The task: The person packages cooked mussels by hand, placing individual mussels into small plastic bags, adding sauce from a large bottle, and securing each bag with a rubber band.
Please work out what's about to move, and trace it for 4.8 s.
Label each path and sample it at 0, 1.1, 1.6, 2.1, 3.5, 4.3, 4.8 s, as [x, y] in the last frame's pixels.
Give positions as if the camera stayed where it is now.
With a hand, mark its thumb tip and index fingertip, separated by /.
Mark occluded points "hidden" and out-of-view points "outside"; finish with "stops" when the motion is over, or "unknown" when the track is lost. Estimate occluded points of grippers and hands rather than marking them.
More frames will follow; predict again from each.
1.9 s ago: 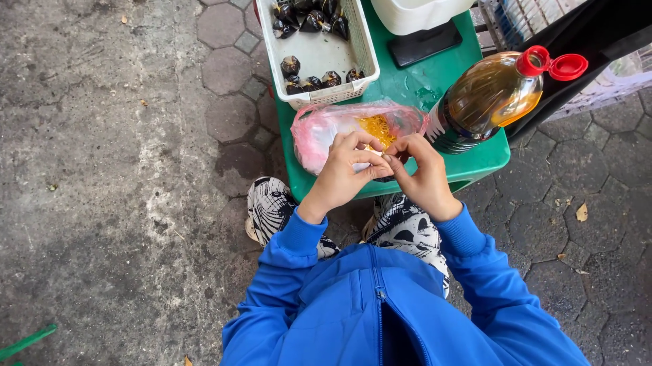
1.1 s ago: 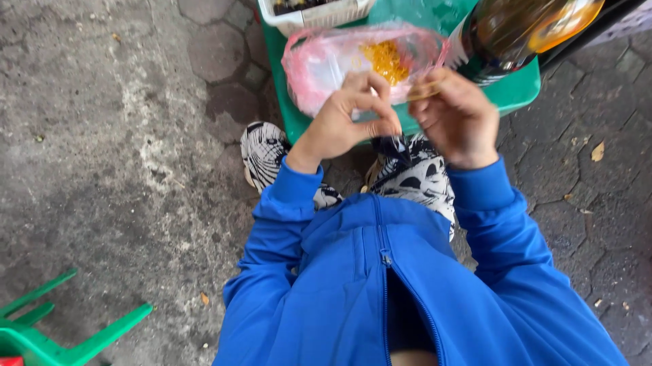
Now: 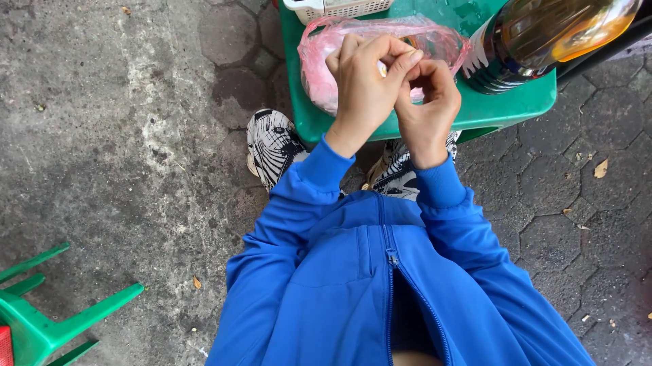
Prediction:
small plastic bag of dark sauce: hidden [477, 61] [439, 86] [458, 21] [410, 69] [419, 17] hidden
yellow rubber band: [414, 55] hidden [458, 38] [421, 42] [407, 56] hidden hidden
left hand: [418, 52]/[409, 55] [440, 44]/[441, 38] [441, 44]/[427, 40] [437, 14]/[419, 13] [392, 32]/[378, 34] [389, 15]/[390, 17] unknown
right hand: [403, 75]/[414, 75] [431, 101]/[419, 112] [435, 43]/[451, 46] [429, 76]/[420, 88] [401, 92]/[415, 72] [425, 49]/[432, 47] [372, 90]/[369, 83]

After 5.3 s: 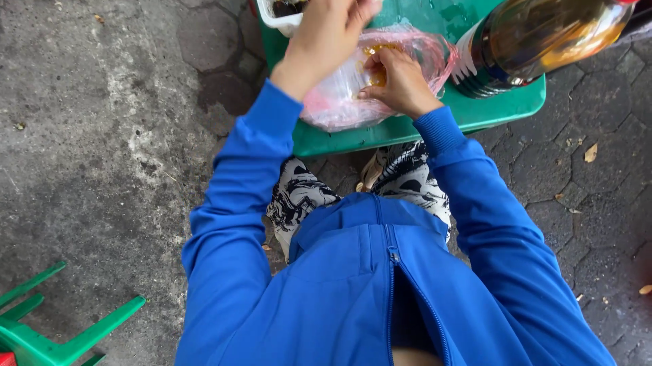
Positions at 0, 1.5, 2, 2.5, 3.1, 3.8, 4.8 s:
small clear plastic sauce bag: hidden [392, 50] [393, 42] [403, 62] [417, 136] [400, 74] [432, 58]
large sauce bottle with red cap: [540, 39] [540, 39] [540, 39] [540, 39] [540, 39] [540, 39] [535, 85]
right hand: [366, 84]/[374, 64] [411, 34]/[400, 26] [406, 41]/[405, 29] [405, 52]/[409, 57] [431, 88]/[431, 100] [518, 87]/[520, 82] [585, 58]/[590, 46]

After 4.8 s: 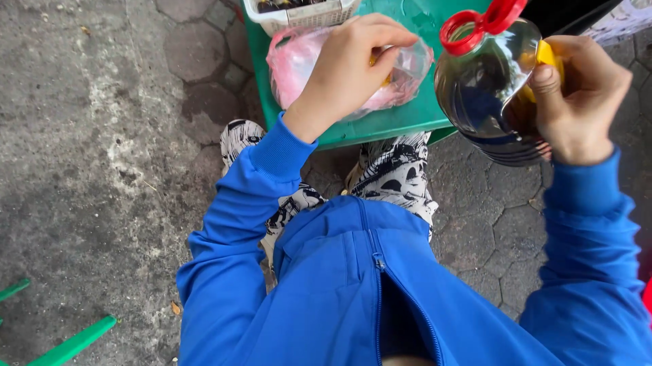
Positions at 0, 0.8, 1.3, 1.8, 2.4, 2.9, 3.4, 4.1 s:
small clear plastic sauce bag: [406, 67] [415, 75] [420, 74] [417, 77] [424, 49] [432, 33] [423, 35] [348, 72]
large sauce bottle with red cap: [499, 89] [498, 105] [499, 104] [489, 104] [479, 76] [477, 35] stops
left hand: [394, 48]/[409, 36] [409, 52]/[427, 44] [418, 55]/[433, 43] [418, 51]/[435, 42] [417, 21]/[424, 19] [420, 14]/[430, 5] [424, 15]/[415, 3] [366, 63]/[363, 36]
right hand: [539, 65]/[544, 56] [516, 72]/[530, 56] [522, 71]/[533, 56] [521, 73]/[531, 56] [550, 52]/[545, 49] [559, 12]/outside [459, 24]/[456, 21] [359, 42]/[363, 43]

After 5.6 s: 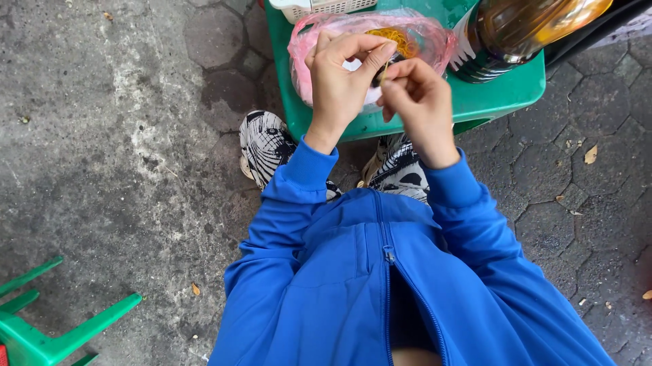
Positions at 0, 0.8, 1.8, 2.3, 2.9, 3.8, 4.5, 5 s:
small clear plastic sauce bag: [381, 69] [379, 49] [437, 125] [408, 55] [469, 36] [395, 96] [398, 67] [403, 58]
yellow rubber band: [386, 69] hidden [440, 72] [420, 62] [443, 51] [399, 78] [395, 50] [404, 60]
left hand: [393, 51]/[388, 45] [391, 23]/[378, 25] [427, 82]/[425, 77] [402, 44]/[398, 42] [436, 21]/[431, 21] [387, 65]/[387, 54] [378, 36]/[371, 34] [369, 62]/[380, 58]
right hand: [390, 81]/[389, 78] [384, 110]/[391, 109] [453, 66]/[444, 82] [442, 78]/[425, 87] [435, 89]/[414, 100] [402, 114]/[403, 84] [392, 94]/[402, 75] [402, 82]/[412, 80]

